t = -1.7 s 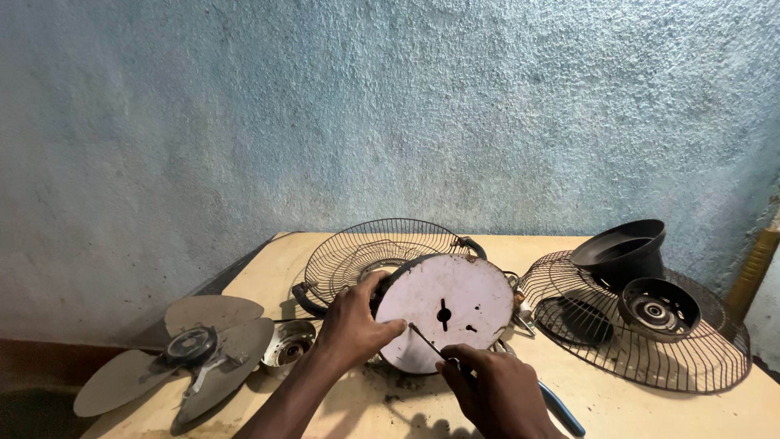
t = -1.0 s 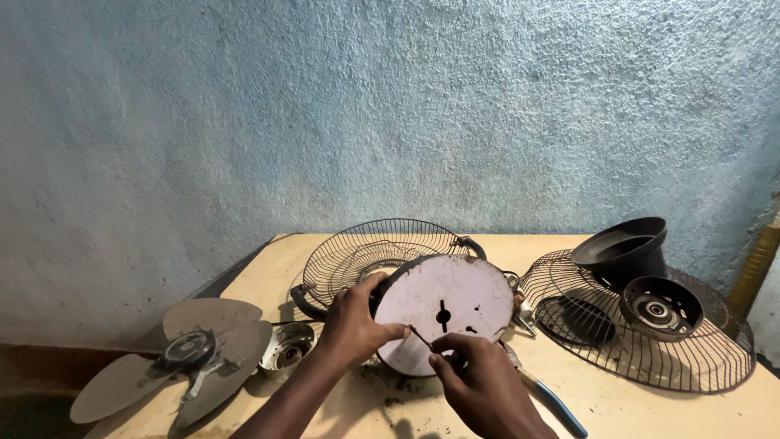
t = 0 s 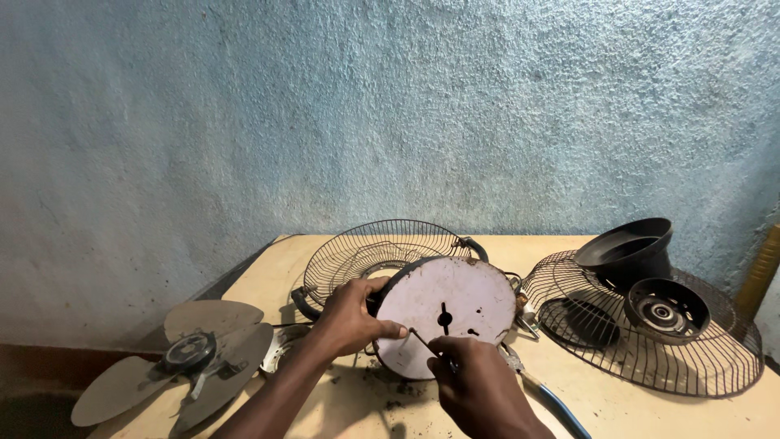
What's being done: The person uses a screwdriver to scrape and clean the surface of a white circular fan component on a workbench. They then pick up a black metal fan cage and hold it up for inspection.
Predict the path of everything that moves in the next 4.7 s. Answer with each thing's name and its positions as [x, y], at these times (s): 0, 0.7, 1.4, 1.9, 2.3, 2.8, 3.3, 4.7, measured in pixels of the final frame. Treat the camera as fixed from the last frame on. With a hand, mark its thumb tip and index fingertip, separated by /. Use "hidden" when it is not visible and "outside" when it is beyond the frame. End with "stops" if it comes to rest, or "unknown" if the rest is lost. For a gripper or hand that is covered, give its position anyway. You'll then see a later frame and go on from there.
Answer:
screwdriver: [430, 348] [428, 348] [458, 348] [457, 349] [454, 350] [452, 355] stops
left hand: [402, 337]/[398, 298] [401, 333]/[397, 296] [409, 338]/[390, 284] [367, 265]/[376, 279] [383, 283]/[373, 268] [379, 286]/[374, 271] [361, 294]/[383, 268] [402, 329]/[384, 290]
right hand: [434, 365]/[432, 357] [437, 372]/[430, 354] [456, 364]/[460, 345] [455, 366]/[461, 347] [452, 364]/[457, 348] [450, 368]/[456, 353] stops

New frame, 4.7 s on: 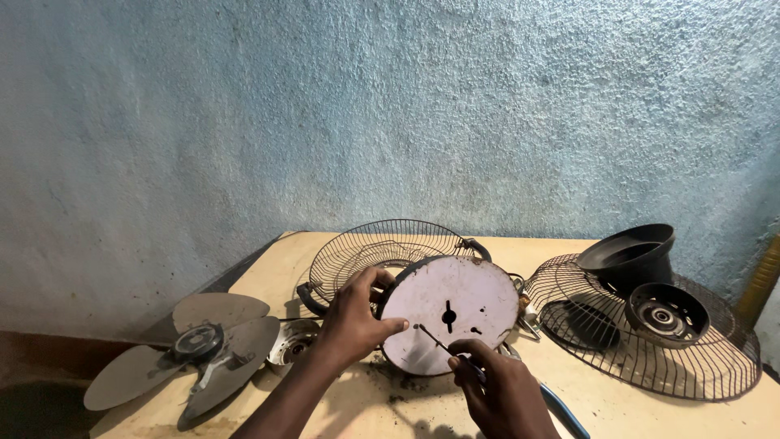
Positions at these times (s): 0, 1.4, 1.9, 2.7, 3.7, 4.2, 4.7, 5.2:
screwdriver: [448, 351] [438, 349] [441, 348] [440, 345] [438, 347] [456, 350] [509, 330] [508, 331]
right hand: [453, 364]/[454, 351] [441, 367]/[440, 350] [445, 357]/[445, 353] [444, 353]/[448, 360] [450, 366]/[442, 347] [457, 356]/[462, 352] [507, 338]/[516, 334] [505, 340]/[512, 330]

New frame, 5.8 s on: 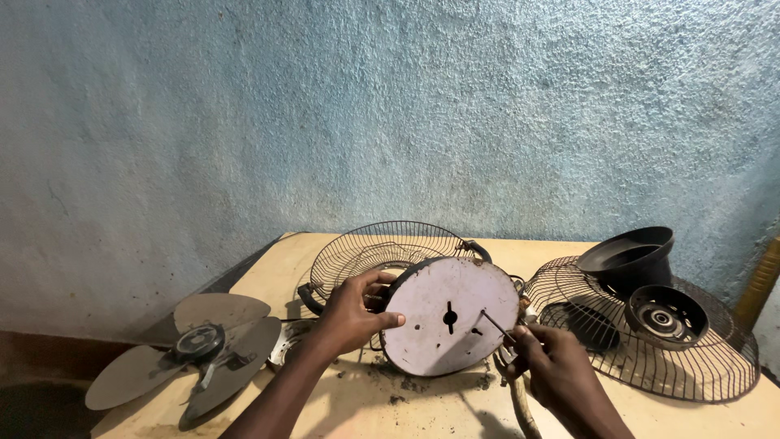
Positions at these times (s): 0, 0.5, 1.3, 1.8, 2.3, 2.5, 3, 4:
screwdriver: [506, 334] [505, 332] [503, 333] [500, 332] [505, 331] [505, 331] [486, 347] [456, 351]
right hand: [517, 332]/[506, 346] [509, 345]/[514, 342] [504, 345]/[506, 340] [508, 339]/[503, 341] [503, 348]/[506, 330] [503, 353]/[505, 335] [500, 347]/[488, 368] [459, 369]/[459, 355]

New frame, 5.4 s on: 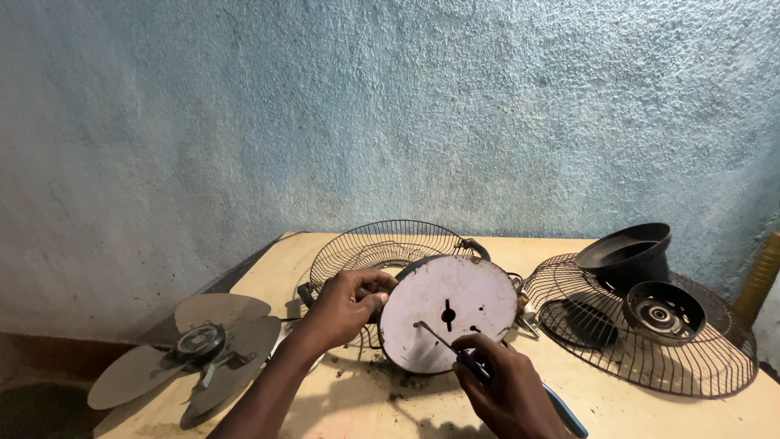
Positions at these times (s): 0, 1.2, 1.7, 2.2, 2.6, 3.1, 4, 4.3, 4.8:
screwdriver: [452, 349] [449, 351] [449, 351] [441, 346] [434, 344] [434, 341] stops
left hand: [388, 300]/[395, 290] [394, 310]/[391, 286] [399, 325]/[390, 284] [412, 332]/[388, 288] stops
right hand: [456, 369]/[454, 348] [452, 369]/[453, 353] [456, 369]/[449, 346] [457, 370]/[444, 347] [456, 375]/[441, 349] [452, 348]/[445, 349] [435, 348]/[429, 342] [438, 355]/[429, 342] [442, 351]/[430, 344]

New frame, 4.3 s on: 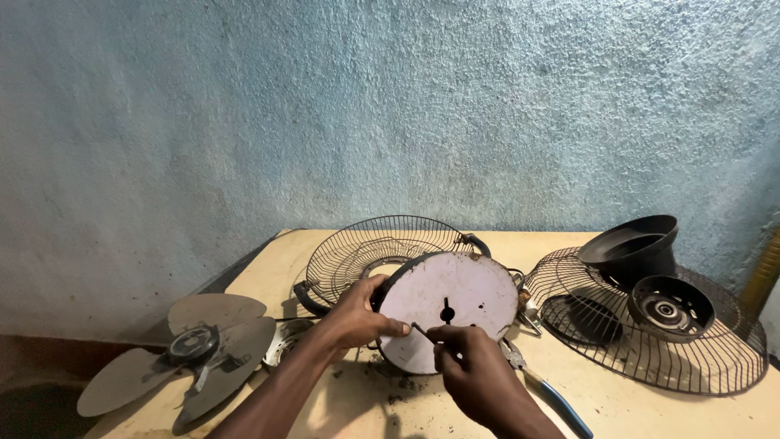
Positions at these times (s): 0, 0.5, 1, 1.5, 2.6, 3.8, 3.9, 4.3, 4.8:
screwdriver: [427, 335] [429, 337] [430, 332] [429, 332] [428, 333] [440, 351] [436, 343] [437, 340] [443, 347]
left hand: [408, 332]/[383, 280] [410, 333]/[384, 280] [428, 274]/[387, 275] [424, 260]/[406, 300] [433, 258]/[407, 299] [430, 261]/[404, 300] [429, 264]/[410, 294] [427, 273]/[391, 264] [428, 278]/[394, 266]

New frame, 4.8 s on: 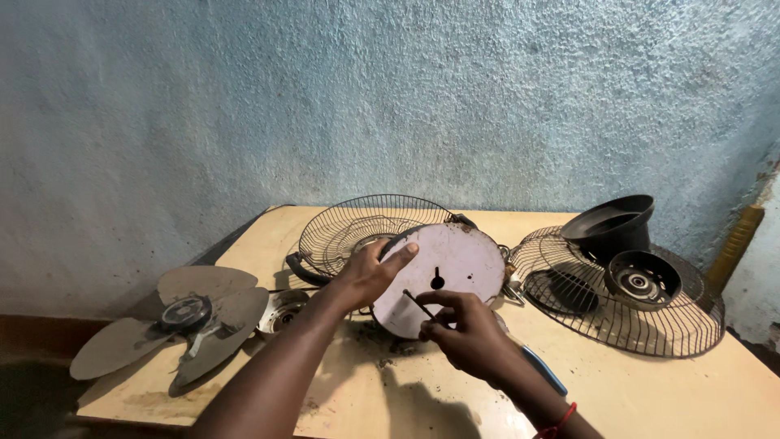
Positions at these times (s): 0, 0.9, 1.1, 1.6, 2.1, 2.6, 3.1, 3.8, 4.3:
screwdriver: [428, 313] [416, 307] [415, 307] [413, 307] [414, 308] [418, 309] [413, 309] stops
left hand: [414, 248]/[380, 239] [401, 234]/[380, 243] [402, 233]/[382, 245] [400, 236]/[374, 243] [400, 238]/[384, 250] [401, 234]/[372, 240] [391, 233]/[386, 245] stops

